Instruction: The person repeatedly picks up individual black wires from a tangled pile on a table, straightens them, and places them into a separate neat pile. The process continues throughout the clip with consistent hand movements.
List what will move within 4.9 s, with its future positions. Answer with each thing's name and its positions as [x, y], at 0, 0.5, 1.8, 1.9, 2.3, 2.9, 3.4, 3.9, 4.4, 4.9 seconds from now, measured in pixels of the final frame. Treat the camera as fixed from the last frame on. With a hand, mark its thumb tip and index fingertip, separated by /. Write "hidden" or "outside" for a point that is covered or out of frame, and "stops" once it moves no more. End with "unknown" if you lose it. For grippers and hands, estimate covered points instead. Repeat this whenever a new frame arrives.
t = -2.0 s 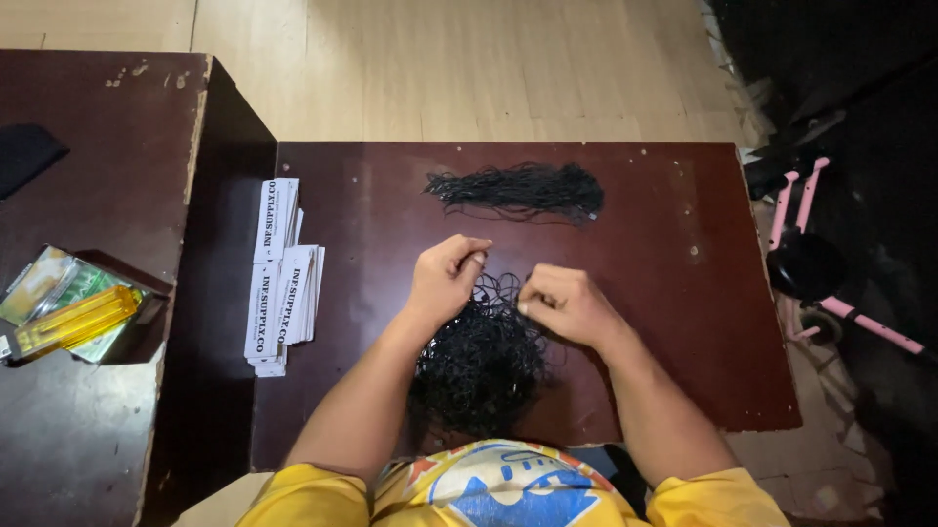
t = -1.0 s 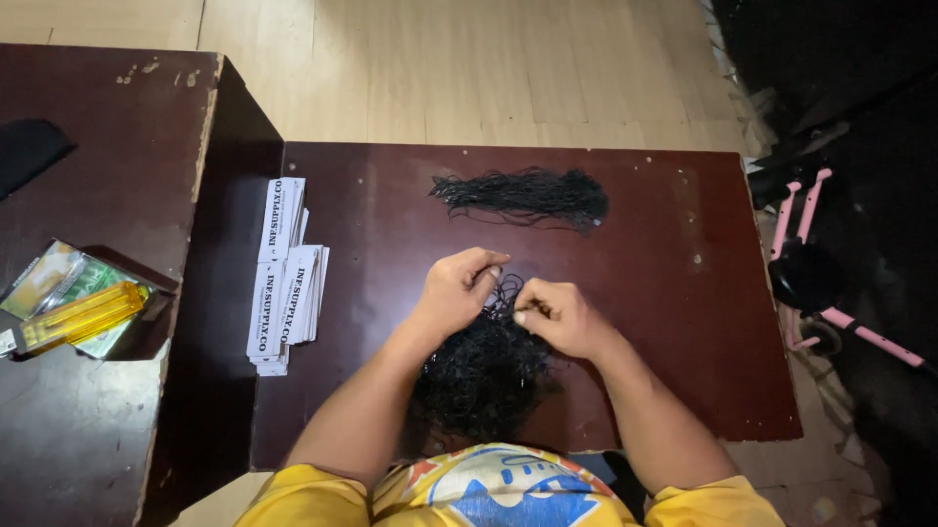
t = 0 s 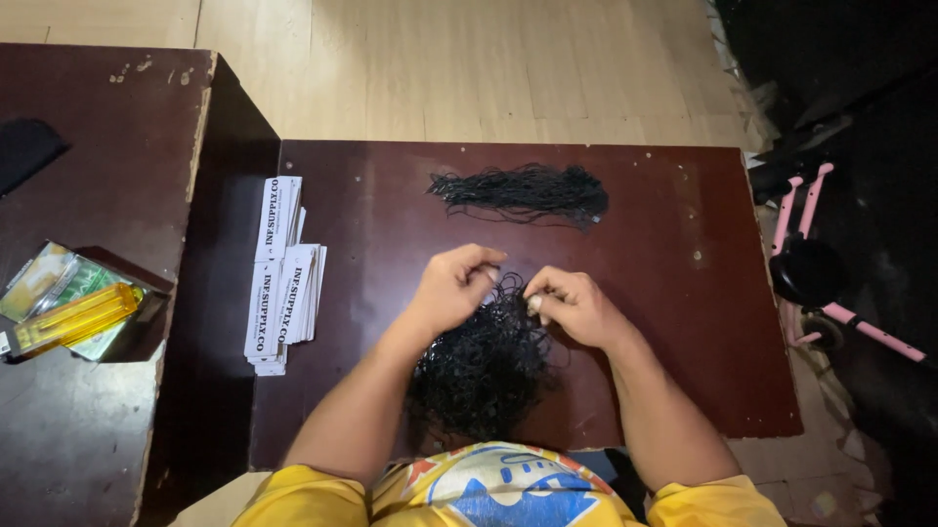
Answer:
thin black wire: hidden [524, 294] [516, 295] [516, 295] [526, 282] [515, 293] [523, 281] [553, 256] [523, 248] [517, 250]
left hand: [491, 273]/[504, 260] [522, 295]/[524, 289] [508, 293]/[515, 292] [511, 294]/[516, 293] [506, 279]/[511, 280] [511, 293]/[513, 293] [505, 275]/[508, 242] [496, 268]/[500, 269] [467, 246]/[456, 247] [433, 242]/[438, 222]
right hand: [535, 302]/[525, 296] [527, 289]/[524, 279] [518, 307]/[521, 293] [519, 304]/[524, 291] [544, 275]/[545, 273] [515, 298]/[517, 300] [536, 277]/[534, 277] [619, 231]/[619, 231] [580, 246]/[582, 245] [602, 244]/[598, 235]

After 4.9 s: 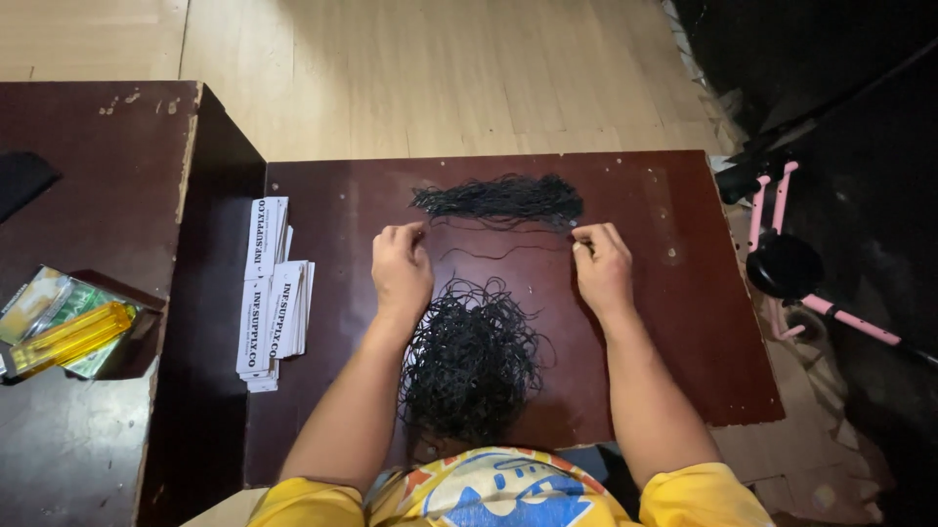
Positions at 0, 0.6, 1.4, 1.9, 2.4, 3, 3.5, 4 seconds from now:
thin black wire: [500, 255] [503, 249] [502, 230] [500, 230] hidden hidden hidden hidden
left hand: [418, 252]/[422, 232] [450, 270]/[442, 245] [464, 264]/[439, 228] [493, 286]/[486, 248] [461, 256]/[465, 229] [434, 251]/[447, 234] [452, 300]/[445, 296] [494, 289]/[493, 291]
right hand: [580, 244]/[575, 236] [577, 257]/[561, 250] [562, 255]/[563, 235] [521, 274]/[520, 244] [523, 277]/[515, 267] [485, 322]/[485, 311] [500, 299]/[503, 300] [500, 295]/[501, 288]

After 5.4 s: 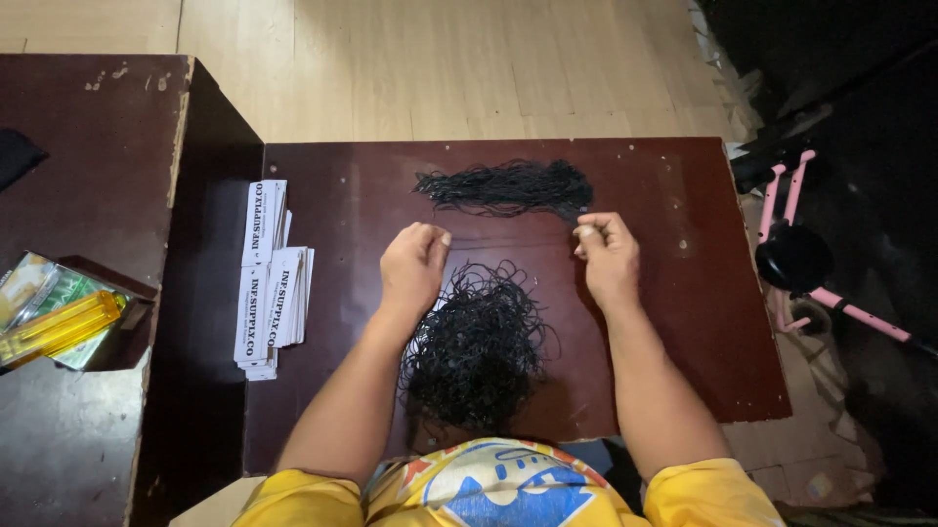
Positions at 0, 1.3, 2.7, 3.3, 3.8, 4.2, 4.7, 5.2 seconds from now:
thin black wire: [513, 240] [509, 242] [510, 216] hidden hidden hidden hidden hidden
left hand: [445, 237]/[446, 239] [444, 242]/[439, 242] [474, 253]/[443, 214] [451, 245]/[454, 235] [471, 264]/[476, 259] [477, 266]/[482, 257] [513, 308]/[517, 271] [499, 296]/[502, 290]
right hand: [587, 231]/[583, 222] [575, 243]/[572, 235] [576, 245]/[576, 224] [505, 307]/[500, 300] [503, 307]/[506, 301] [521, 289]/[513, 283] [511, 295]/[516, 286] [519, 290]/[527, 287]

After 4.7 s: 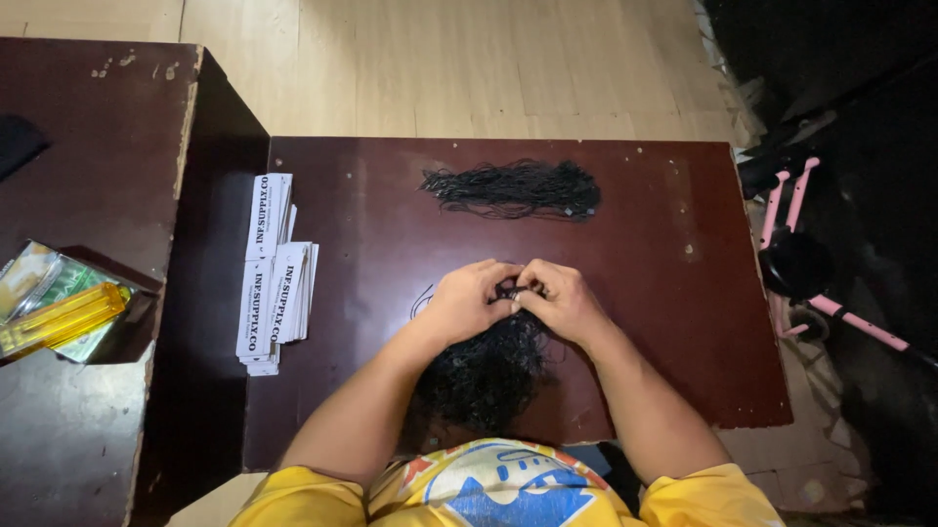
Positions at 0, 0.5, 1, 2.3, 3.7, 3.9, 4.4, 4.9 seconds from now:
thin black wire: [513, 293] [517, 289] [512, 286] [523, 292] [513, 283] [514, 285] [516, 274] [531, 242]
left hand: [518, 308]/[523, 272] [504, 296]/[507, 290] [507, 292]/[505, 293] [507, 291]/[506, 292] [515, 291]/[514, 292] [508, 287]/[513, 291] [519, 288]/[512, 238] [467, 244]/[466, 245]
right hand: [517, 295]/[522, 287] [525, 291]/[533, 288] [515, 291]/[520, 294] [521, 271]/[519, 269] [515, 279]/[511, 280] [515, 282]/[516, 283] [534, 269]/[527, 262] [603, 230]/[598, 226]

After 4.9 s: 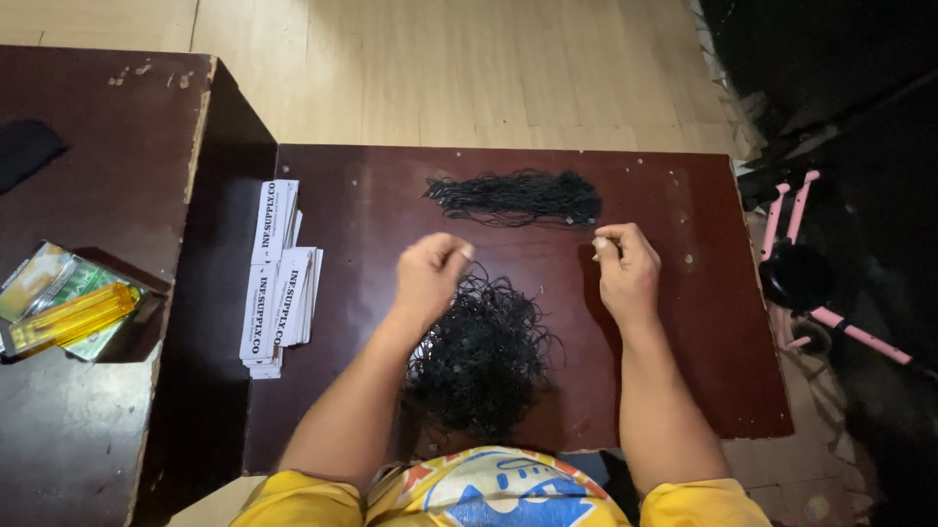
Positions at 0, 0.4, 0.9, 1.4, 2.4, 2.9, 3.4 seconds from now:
thin black wire: [532, 252] [512, 246] [517, 243] [517, 239] hidden hidden hidden
left hand: [469, 252]/[468, 254] [455, 247]/[443, 248] [435, 245]/[447, 232] [455, 255]/[457, 233] [465, 253]/[480, 245] [456, 255]/[470, 245] [505, 286]/[510, 270]
right hand: [603, 240]/[598, 236] [574, 252]/[573, 246] [601, 247]/[596, 238] [590, 254]/[580, 243] [541, 273]/[531, 265] [517, 304]/[520, 303] [523, 303]/[518, 293]

